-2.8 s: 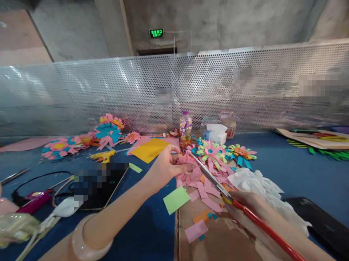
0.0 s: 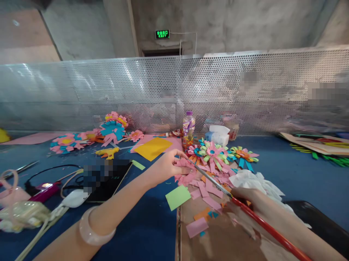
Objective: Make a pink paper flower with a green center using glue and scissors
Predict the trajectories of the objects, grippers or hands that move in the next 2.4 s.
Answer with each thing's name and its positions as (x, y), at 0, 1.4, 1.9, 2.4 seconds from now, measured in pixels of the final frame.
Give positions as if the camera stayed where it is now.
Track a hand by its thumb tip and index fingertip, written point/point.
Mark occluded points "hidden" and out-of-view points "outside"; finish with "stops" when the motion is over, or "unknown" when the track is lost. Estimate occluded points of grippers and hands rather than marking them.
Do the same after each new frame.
left hand: (191, 171)/(187, 160) (198, 175)/(193, 150) (198, 175)/(193, 151) (191, 170)/(187, 164)
right hand: (229, 200)/(236, 215) (229, 205)/(239, 223) (235, 208)/(243, 224) unknown

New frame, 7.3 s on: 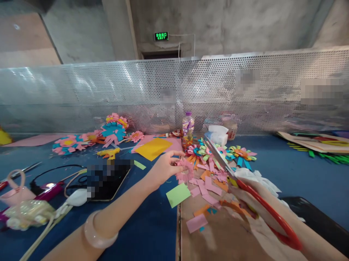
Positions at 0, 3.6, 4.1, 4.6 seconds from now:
scissors with red and yellow handles: (233, 177) (231, 195) (231, 197) (231, 199)
pink paper flower ring: (185, 170) (186, 172) (187, 175) (188, 177)
left hand: (187, 168)/(186, 157) (190, 173)/(182, 176) (192, 178)/(187, 178) (192, 180)/(191, 177)
right hand: (227, 189)/(235, 200) (229, 201)/(236, 214) unknown

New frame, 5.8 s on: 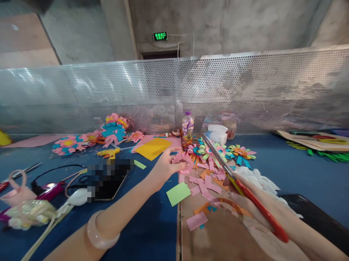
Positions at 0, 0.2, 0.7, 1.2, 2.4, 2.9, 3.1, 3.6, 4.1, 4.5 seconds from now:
scissors with red and yellow handles: (231, 176) (231, 182) (228, 190) (229, 191) (229, 190) (229, 190) (228, 189) (228, 189) (231, 185) (231, 184)
pink paper flower ring: (184, 162) (184, 164) (185, 168) (186, 170) (187, 168) (188, 165) (187, 166) (185, 162) (186, 165) (193, 172)
left hand: (187, 165)/(181, 150) (186, 167)/(185, 157) (187, 172)/(186, 157) (189, 174)/(188, 156) (193, 172)/(187, 167) (189, 162)/(187, 160) (185, 162)/(184, 159) (188, 164)/(187, 160) (189, 166)/(189, 164) (185, 170)/(190, 172)
right hand: (229, 190)/(230, 195) (228, 189)/(236, 199) (228, 197)/(236, 209) (230, 198)/(236, 214) (230, 199)/(237, 215) unknown

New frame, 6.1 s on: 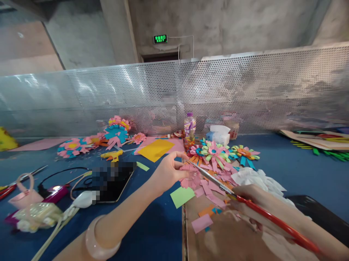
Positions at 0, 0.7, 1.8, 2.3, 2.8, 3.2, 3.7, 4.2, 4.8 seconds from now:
scissors with red and yellow handles: (233, 194) (233, 197) hidden hidden hidden (226, 194) stops
pink paper flower ring: (190, 175) (190, 180) (187, 174) (183, 165) (179, 176) (159, 212) (159, 220) (158, 219) (156, 218)
left hand: (195, 175)/(187, 160) (199, 179)/(187, 165) (193, 169)/(191, 164) (185, 161)/(186, 155) (176, 177)/(176, 159) (156, 203)/(158, 184) (147, 242)/(161, 223) outside/(161, 232) (146, 226)/(155, 222)

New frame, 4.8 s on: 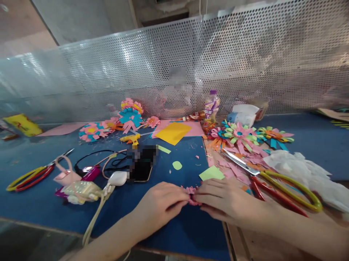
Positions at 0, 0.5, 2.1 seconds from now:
pink paper flower ring: (193, 196) (197, 172) (165, 180)
left hand: (185, 203)/(192, 200) (176, 174)/(178, 166) (164, 181)/(159, 174)
right hand: (203, 205)/(193, 202) (208, 177)/(199, 176) unknown

